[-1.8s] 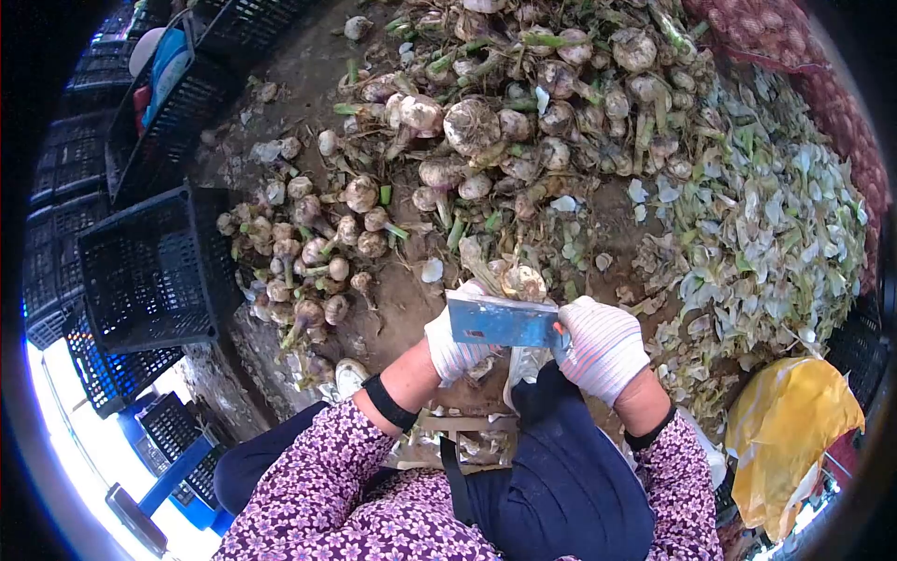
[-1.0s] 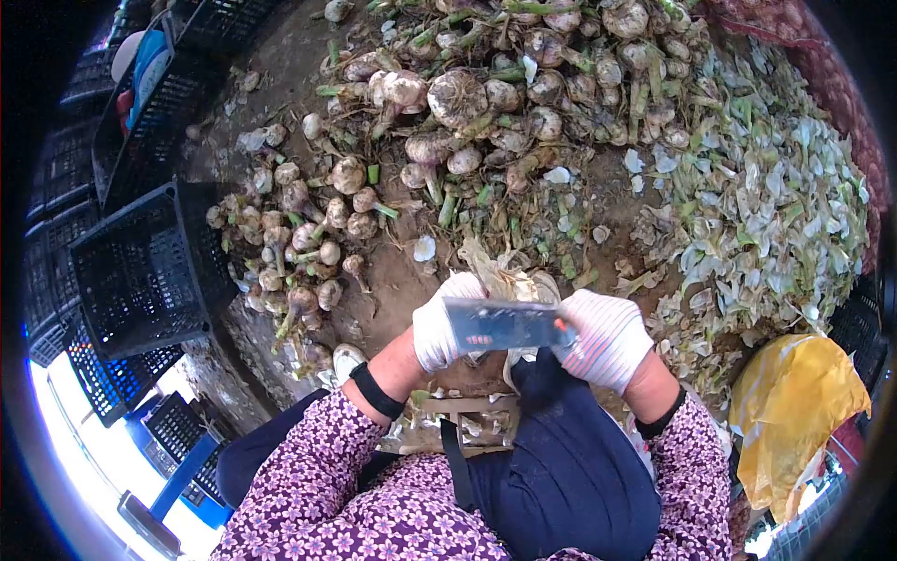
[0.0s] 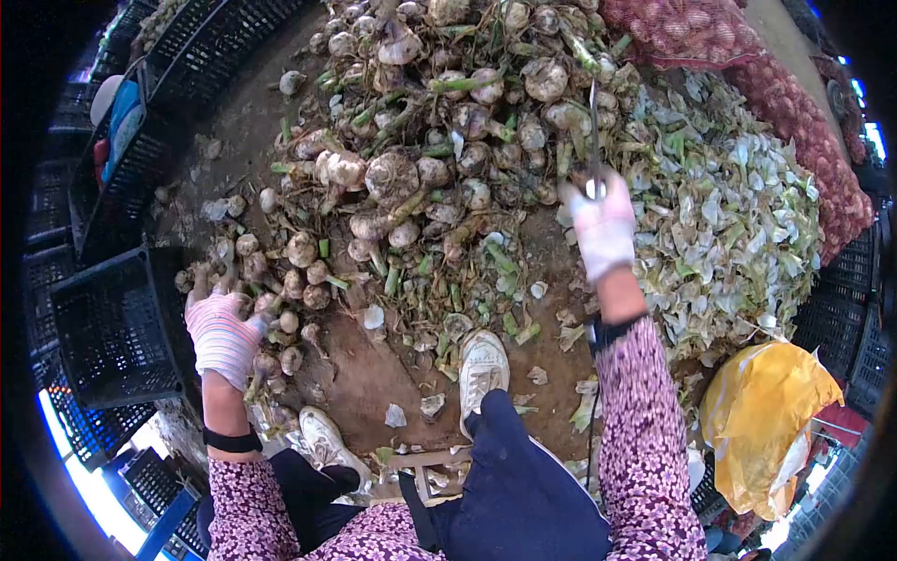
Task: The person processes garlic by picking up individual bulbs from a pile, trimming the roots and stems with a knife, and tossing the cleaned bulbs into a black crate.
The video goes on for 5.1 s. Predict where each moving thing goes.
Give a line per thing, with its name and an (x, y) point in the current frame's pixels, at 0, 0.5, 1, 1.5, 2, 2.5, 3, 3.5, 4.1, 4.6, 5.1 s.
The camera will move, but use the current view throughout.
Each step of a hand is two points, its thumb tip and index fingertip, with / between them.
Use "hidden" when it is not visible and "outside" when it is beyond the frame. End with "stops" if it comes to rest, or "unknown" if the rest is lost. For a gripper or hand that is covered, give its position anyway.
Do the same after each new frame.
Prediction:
wide-bladed knife: (594, 137) (607, 221) (490, 321) (457, 360) (546, 339) (498, 280) (535, 260) (450, 370) (489, 329) (474, 332) (543, 273)
garlic bulb: hidden hidden (459, 293) (469, 321) (470, 371) hidden hidden hidden hidden hidden hidden
garlic bulb: hidden hidden hidden hidden hidden (494, 296) (475, 315) (463, 333) (451, 370) (469, 362) hidden
garlic bulb: hidden (518, 218) (533, 275) stops
left hand: (269, 318)/(252, 299) (475, 294)/(466, 262) (479, 334)/(473, 283) (486, 345)/(468, 308) (480, 396)/(485, 354) (282, 299)/(260, 256) (482, 365)/(461, 292) (477, 361)/(465, 305) (467, 395)/(467, 359) (463, 412)/(466, 400) (373, 318)/(358, 289)
right hand: (567, 191)/(588, 183) (552, 279)/(563, 262) (525, 334)/(531, 326) (505, 361)/(515, 354) (541, 348)/(547, 339) (505, 323)/(509, 311) (477, 326)/(479, 306) (495, 372)/(502, 364) (524, 354)/(527, 346) (506, 372)/(508, 364) (541, 308)/(549, 301)

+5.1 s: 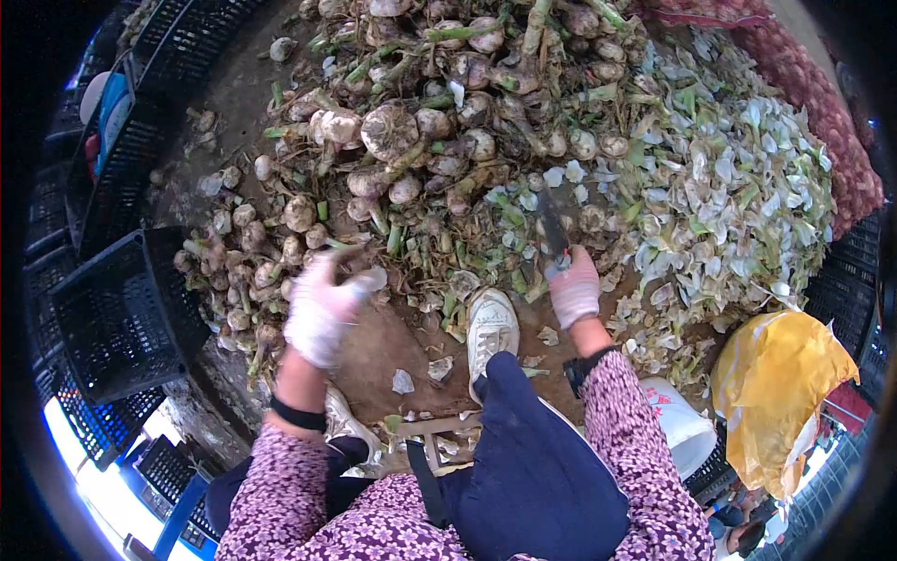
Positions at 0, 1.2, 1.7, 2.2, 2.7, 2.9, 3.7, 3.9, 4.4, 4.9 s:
wide-bladed knife: (552, 227) (531, 281) (531, 316) (532, 220) (579, 251) (468, 237) (574, 133) (595, 148) (590, 240) (586, 274)
garlic bulb: (590, 219) (473, 347) (446, 324) hidden hidden hidden hidden hidden hidden hidden
garlic bulb: hidden hidden hidden hidden (499, 254) (480, 255) (380, 260) (145, 135) hidden hidden
garlic bulb: hidden hidden hidden hidden hidden hidden hidden hidden (578, 267) (508, 260)
left hand: (373, 277)/(357, 248) (476, 372)/(472, 320) (434, 345)/(455, 331) (409, 283)/(397, 247) (468, 273)/(456, 279) (470, 272)/(464, 263) (350, 223)/(380, 232) (124, 118)/(158, 106) unknown
right hand: (551, 264)/(559, 257) (560, 308)/(562, 298) (533, 330)/(532, 322) (560, 241)/(566, 240) (557, 262)/(568, 251) (499, 263)/(510, 253) (604, 160)/(609, 158) (607, 186)/(618, 175) (583, 280)/(594, 257) (516, 297)/(532, 272)

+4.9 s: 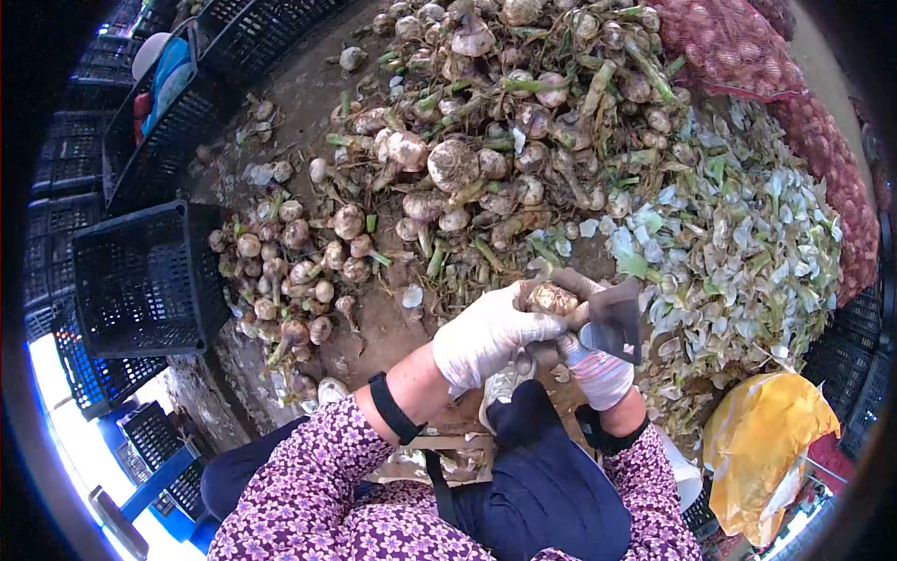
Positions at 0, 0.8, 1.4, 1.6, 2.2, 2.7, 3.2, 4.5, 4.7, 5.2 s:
wide-bladed knife: (614, 320) (538, 298) (548, 347) (614, 232) (620, 275) (499, 346) (504, 343) (488, 368) (556, 320) (555, 354)
garlic bulb: (552, 300) (515, 327) (515, 338) hidden hidden hidden hidden hidden hidden hidden
garlic bulb with green stem: hidden hidden hidden hidden (552, 311) (509, 312) (508, 315) (509, 336) (506, 372) (433, 304)
left hand: (571, 325)/(578, 300) (538, 364)/(536, 318) (498, 365)/(510, 355) (354, 287)/(341, 269) (552, 350)/(546, 276) (521, 352)/(514, 297) (516, 353)/(513, 307) (503, 332)/(516, 327) (516, 398)/(523, 361) (442, 351)/(445, 328)
right hand: (552, 332)/(569, 312) (580, 330)/(582, 323) (550, 356)/(552, 350) (600, 274)/(607, 266) (563, 321)/(574, 305) (544, 354)/(550, 350) (546, 357)/(552, 349) (538, 366)/(543, 360) (579, 345)/(581, 339) (547, 362)/(552, 354)

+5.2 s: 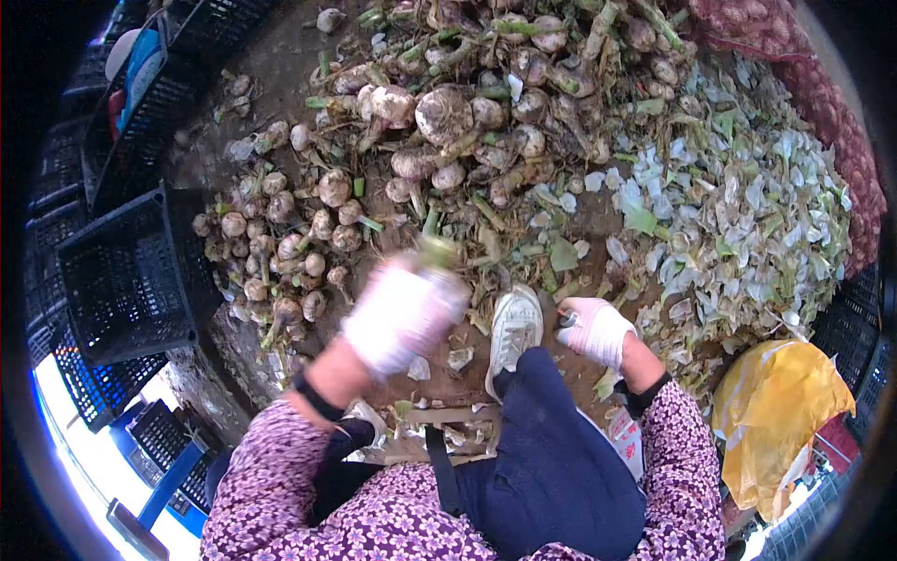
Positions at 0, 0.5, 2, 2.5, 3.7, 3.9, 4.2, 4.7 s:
wide-bladed knife: (565, 318) (552, 155) (541, 294) (488, 183) (474, 324) (493, 325) (573, 258) (493, 291)
garlic bulb: hidden (536, 175) (500, 311) hidden hidden hidden hidden hidden
garlic bulb: hidden hidden hidden hidden (488, 282) (494, 292) (494, 331) (487, 317)
left hand: (441, 321)/(444, 295) (444, 254)/(435, 226) (494, 357)/(510, 334) (294, 238)/(276, 195) (503, 311)/(495, 265) (498, 328)/(500, 299) (497, 370)/(507, 310) (469, 350)/(478, 340)
right hand: (557, 327)/(562, 318) (526, 217)/(530, 206) (558, 317)/(562, 313) (527, 189)/(529, 178) (525, 323)/(533, 315) (535, 316)/(539, 309) (594, 294)/(596, 285) (533, 323)/(535, 315)

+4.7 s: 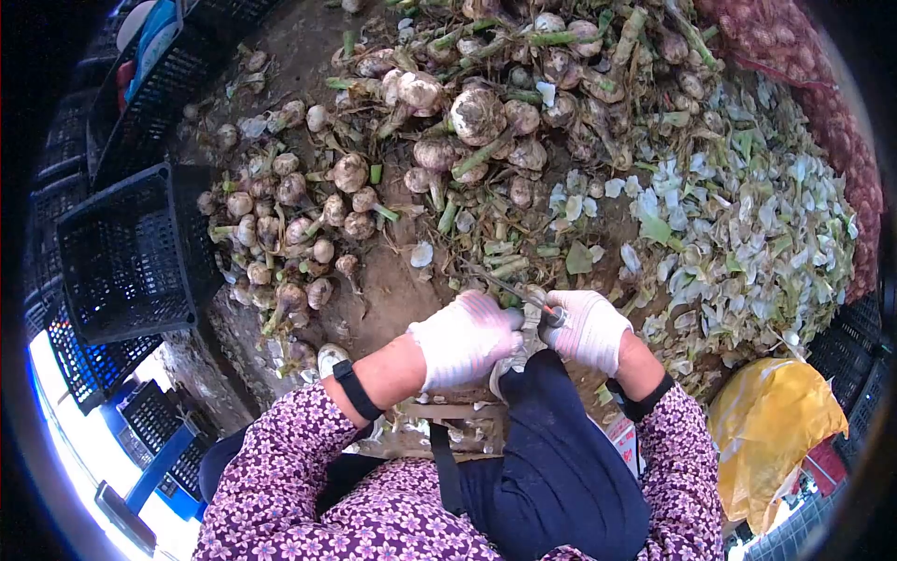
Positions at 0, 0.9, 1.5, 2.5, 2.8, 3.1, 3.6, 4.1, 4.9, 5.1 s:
wide-bladed knife: (510, 290) (496, 255) (521, 255) (517, 261) (479, 304) (481, 308) (556, 285) (501, 232) (460, 274) (456, 293)
garlic bulb: (505, 317) (357, 229) hidden hidden hidden hidden hidden hidden hidden hidden
garlic bulb: hidden hidden hidden (492, 262) (497, 262) (496, 272) (494, 301) hidden hidden hidden
garlic bulb with green stem: hidden hidden hidden (432, 179) (432, 179) (432, 179) (432, 179) (432, 179) (475, 241) (473, 255)
left hand: (485, 350)/(494, 340) (371, 271)/(388, 245) (451, 243)/(434, 205) (514, 283)/(509, 247) (511, 292)/(494, 250) (509, 307)/(505, 273) (502, 345)/(504, 322) (362, 212)/(327, 179) (501, 284)/(491, 228) (494, 289)/(472, 230)
right hand: (549, 326)/(550, 317) (526, 286)/(530, 278) (552, 267)/(555, 257) (540, 295)/(543, 284) (527, 312)/(537, 305) (527, 316)/(533, 306) (563, 292)/(568, 293) (533, 277)/(539, 268) (511, 282)/(519, 276) (513, 295)/(523, 291)

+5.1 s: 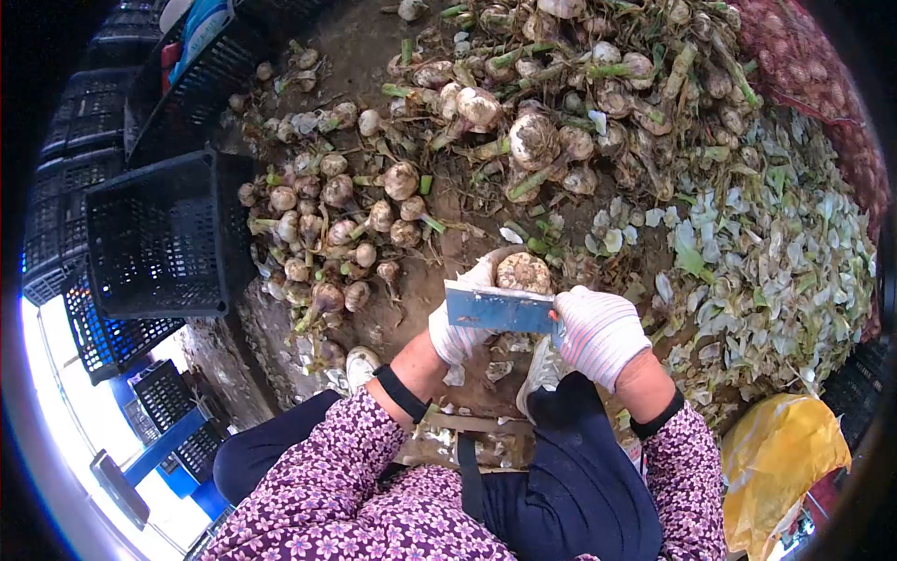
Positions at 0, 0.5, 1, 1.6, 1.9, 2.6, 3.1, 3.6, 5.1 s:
wide-bladed knife: (502, 310) (506, 317) (555, 290) (568, 323) (505, 268) (584, 136) (539, 138) (614, 239) (566, 298)
garlic bulb with green stem: (523, 275) (522, 281) (527, 329) (532, 336) hidden hidden hidden hidden hidden
small garlic bulb: hidden hidden (504, 274) (504, 274) (490, 245) (445, 157) hidden hidden hidden
large garlic bulb: (534, 140) (534, 140) (534, 140) (534, 140) (534, 140) (534, 140) (522, 152) (536, 183) (536, 183)
left hand: (539, 309)/(520, 249) (538, 316)/(522, 262) (530, 359)/(536, 327) (510, 371)/(536, 361) (329, 214)/(316, 169) (421, 135)/(448, 149) (469, 169)/(460, 131) (551, 250)/(572, 220) (517, 345)/(528, 327)
right hand: (557, 316)/(566, 313) (556, 327)/(566, 324) (596, 314)/(596, 304) (572, 350)/(574, 341) (538, 304)/(545, 293) (579, 186)/(599, 173) (548, 189)/(565, 178) (595, 264)/(605, 252) (578, 324)/(582, 316)

